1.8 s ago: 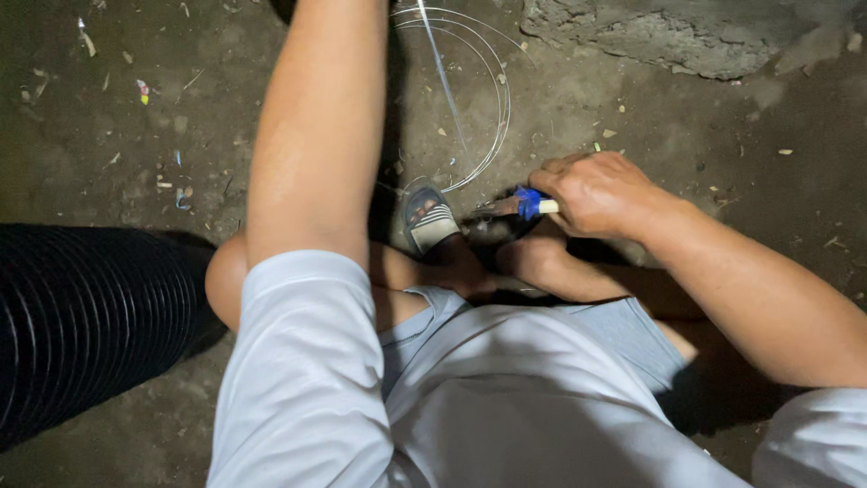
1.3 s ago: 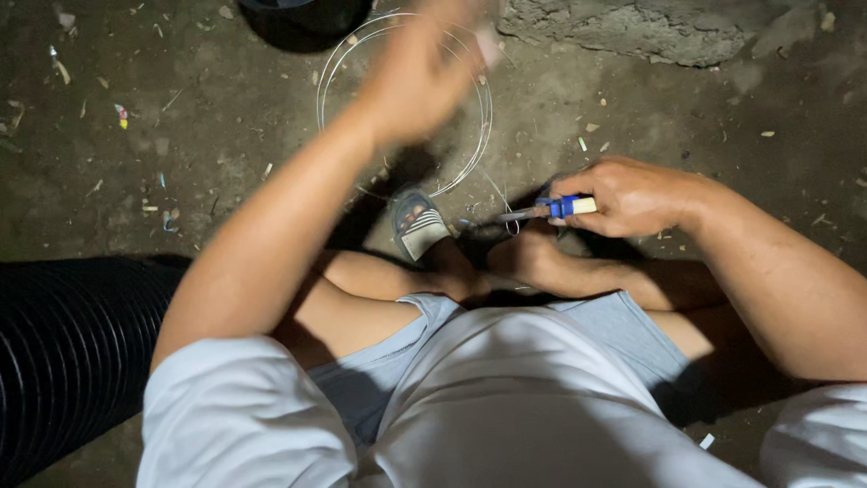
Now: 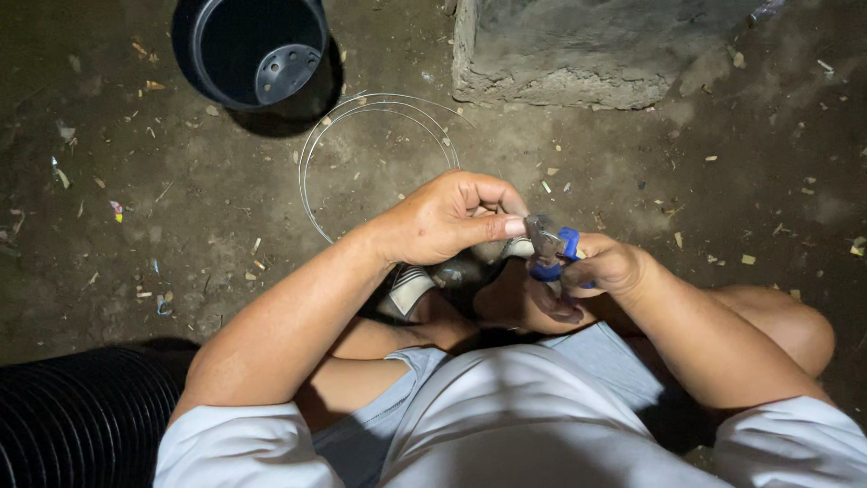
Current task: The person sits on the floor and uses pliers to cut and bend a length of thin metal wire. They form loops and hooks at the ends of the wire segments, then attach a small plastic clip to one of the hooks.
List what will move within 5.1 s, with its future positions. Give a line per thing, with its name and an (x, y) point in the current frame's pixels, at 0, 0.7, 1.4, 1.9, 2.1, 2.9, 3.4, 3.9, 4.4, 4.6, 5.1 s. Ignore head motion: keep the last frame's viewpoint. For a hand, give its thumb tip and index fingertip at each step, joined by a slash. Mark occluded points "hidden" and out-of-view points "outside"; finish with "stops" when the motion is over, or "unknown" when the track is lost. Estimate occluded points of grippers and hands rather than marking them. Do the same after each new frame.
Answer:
blue-handled pliers: (550, 249) (540, 246) (532, 255) (556, 192) (556, 193) (543, 204) (562, 186) (614, 153) (596, 160) (596, 162) (598, 181)
folded length of thin wire: hidden (533, 218) (534, 219) (509, 160) (524, 172) (529, 176) (527, 174) (534, 191) (525, 197) (524, 195) (533, 194)
left hand: (517, 230)/(525, 236) (507, 217)/(517, 220) (508, 210)/(515, 212) (491, 175)/(490, 168) (499, 188)/(499, 180) (505, 193)/(504, 186) (501, 192)/(503, 184) (513, 208)/(515, 203) (508, 213)/(521, 196) (505, 215)/(517, 196) (514, 211)/(523, 213)
right hand: (572, 287)/(543, 285) (555, 296)/(533, 305) (528, 281)/(501, 284) (534, 203)/(532, 197) (532, 197)/(534, 171) (520, 198)/(532, 183) (534, 193)/(533, 163) (557, 188)/(557, 179) (545, 193)/(551, 187) (542, 189)/(547, 184) (558, 187)/(557, 169)

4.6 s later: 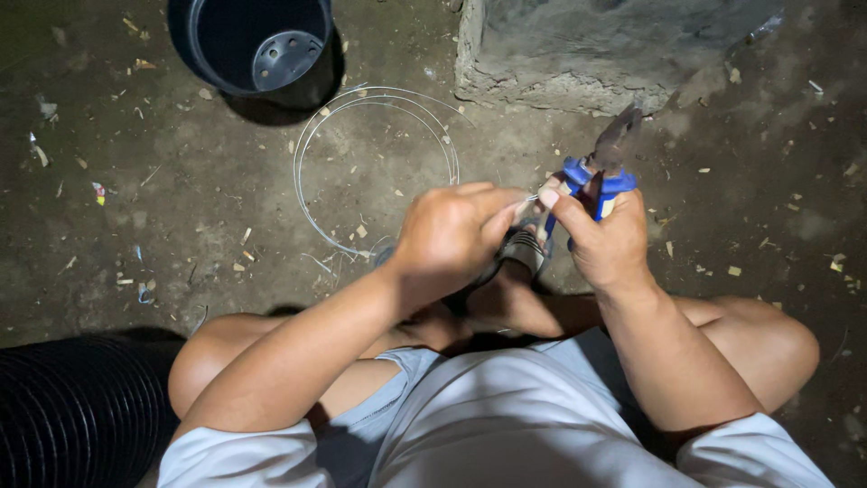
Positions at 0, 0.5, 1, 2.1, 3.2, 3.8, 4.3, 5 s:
blue-handled pliers: (601, 171) (601, 189) (557, 213) (569, 197) (548, 218) (551, 216) stops
folded length of thin wire: (528, 199) (539, 200) (547, 212) (546, 203) (518, 177) (541, 206) stops
left hand: (509, 219)/(521, 200) (519, 215)/(527, 217) (525, 223)/(540, 227) (528, 216)/(536, 208) (512, 188)/(515, 177) (524, 212)/(537, 217) (527, 218)/(546, 223) (528, 214)/(547, 220)
right hand: (546, 194)/(551, 190) (562, 193)/(561, 175) (541, 217)/(549, 172) (542, 209)/(538, 187) (532, 232)/(542, 220) (538, 217)/(546, 179) (535, 207)/(553, 170) (539, 207)/(552, 183)

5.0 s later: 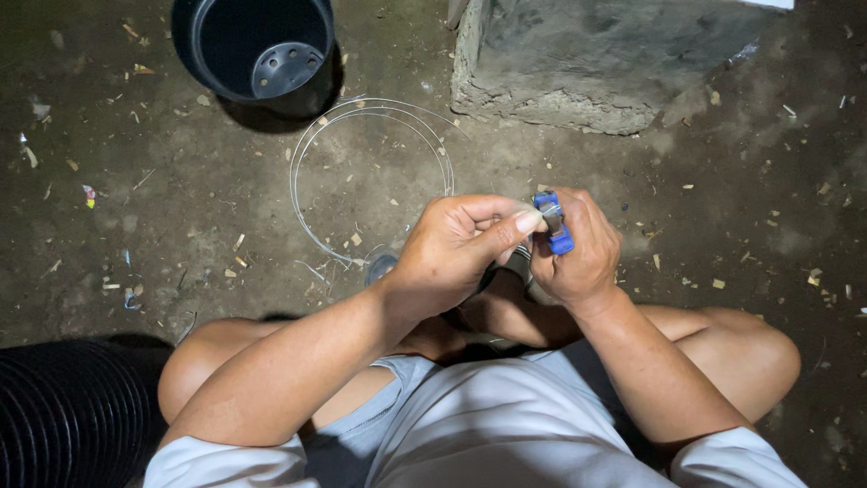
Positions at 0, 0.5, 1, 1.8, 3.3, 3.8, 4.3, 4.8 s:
blue-handled pliers: (554, 224) (545, 227) (546, 222) (756, 161) (616, 184) (524, 227) (532, 223) (532, 223)
folded length of thin wire: (545, 213) (528, 193) (514, 184) (622, 153) (540, 165) (322, 239) (324, 249) (352, 247)
left hand: (526, 223)/(544, 228) (513, 207)/(518, 198) (504, 196)/(507, 184) (440, 224)/(440, 230) (500, 190)/(509, 169) (431, 207)/(429, 198) (422, 229)/(421, 223) (429, 235)/(425, 217)
right hand: (536, 217)/(549, 193) (524, 231)/(529, 223) (535, 241)/(551, 226) (731, 192)/(740, 183) (586, 202)/(591, 186) (511, 237)/(535, 235) (770, 4)/outside outside

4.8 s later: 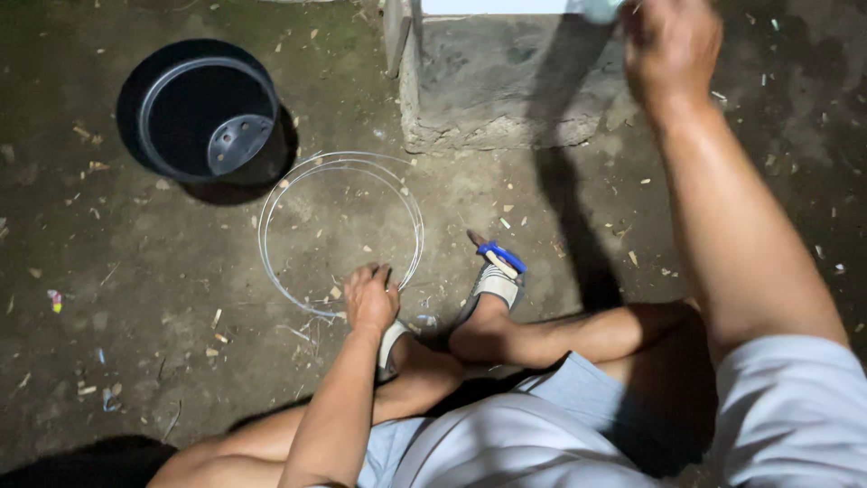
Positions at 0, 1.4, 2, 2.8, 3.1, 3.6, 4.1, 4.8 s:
folded length of thin wire: (318, 314) (268, 342) stops
clear plastic cup of wire hooks: (603, 8) (402, 246) (402, 251) (406, 256) (396, 254) (401, 257) (428, 254) (433, 254)
left hand: (394, 283)/(386, 267) (355, 242)/(396, 228) (349, 244)/(380, 232) (359, 243)/(391, 232) (368, 245)/(398, 235) (373, 246)/(400, 237) (381, 246)/(414, 240) (388, 247)/(424, 241)
right hand: (642, 29)/(636, 18) (459, 280)/(451, 272) (480, 267)/(470, 257) (418, 349)/(395, 293) (400, 355)/(396, 274) (410, 341)/(407, 280) (457, 262)/(428, 256) (461, 243)/(460, 234)

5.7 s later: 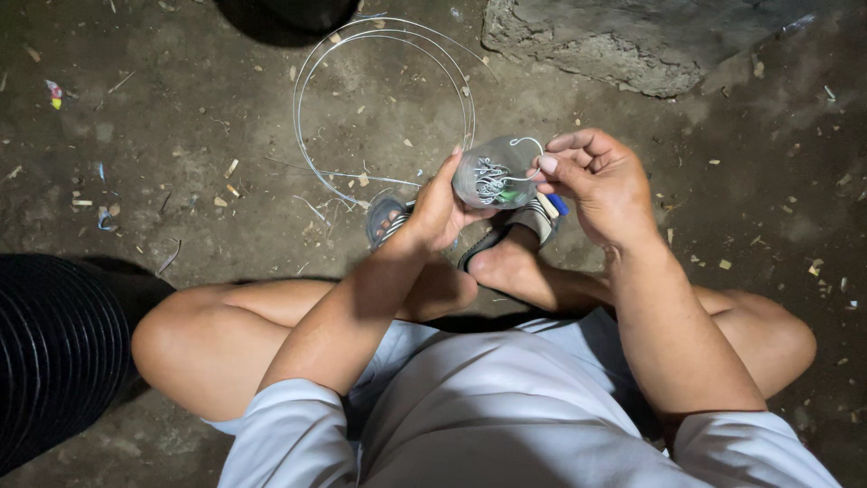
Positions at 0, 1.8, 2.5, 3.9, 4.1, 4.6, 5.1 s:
folded length of thin wire: (371, 179) (371, 179) (371, 179) (626, 137) (685, 134) (736, 121) (540, 135)
small bent wire hook: (531, 156) hidden hidden (603, 117) (656, 136) (804, 104) (740, 113)
left hand: (453, 152)/(489, 159) (364, 121)/(385, 125) (466, 216)/(470, 210) (566, 144)/(580, 129) (567, 157)/(590, 138) (479, 193)/(492, 179) (418, 159)/(423, 157)
right hand: (551, 159)/(552, 147) (767, 0)/(762, 10) (637, 91)/(625, 95) (611, 121)/(607, 120) (683, 105)/(668, 112) (865, 46)/(853, 59) (785, 80)/(772, 88)

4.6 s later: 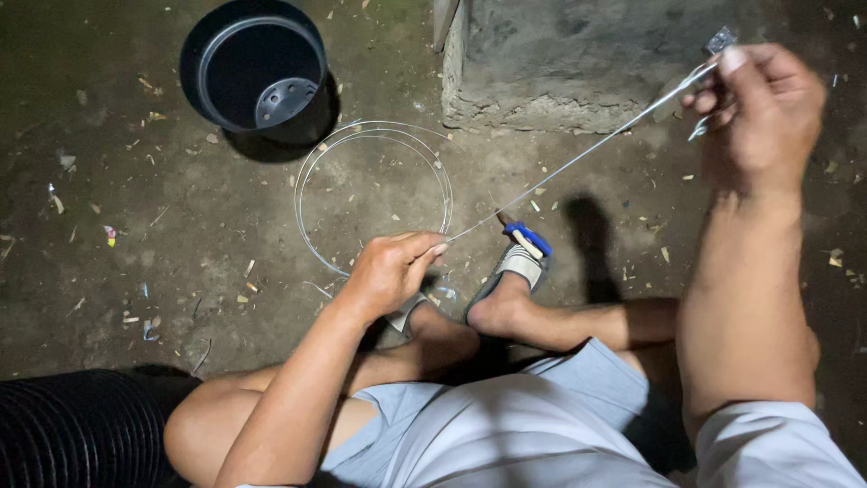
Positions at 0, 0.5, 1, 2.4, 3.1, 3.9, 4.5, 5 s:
folded length of thin wire: (583, 155) (478, 194) (272, 163) (478, 183) (438, 159) (375, 191) (454, 234) hidden
small bent wire hook: (702, 115) (672, 131) (527, 225) (529, 125) (466, 177) (463, 239) (491, 197) (502, 174)
left hand: (438, 252)/(447, 239) (384, 236)/(391, 233) (300, 182)/(316, 165) (473, 212)/(487, 212) (440, 186)/(441, 160) (210, 117)/(224, 113) (276, 200)/(287, 208) (457, 218)/(449, 183)
right hand: (728, 60)/(723, 72) (698, 96)/(691, 105) (530, 216)/(520, 224) (547, 136)/(556, 121) (488, 179)/(477, 174) (482, 225)/(473, 222) (492, 197)/(485, 188) (513, 171)/(505, 164)

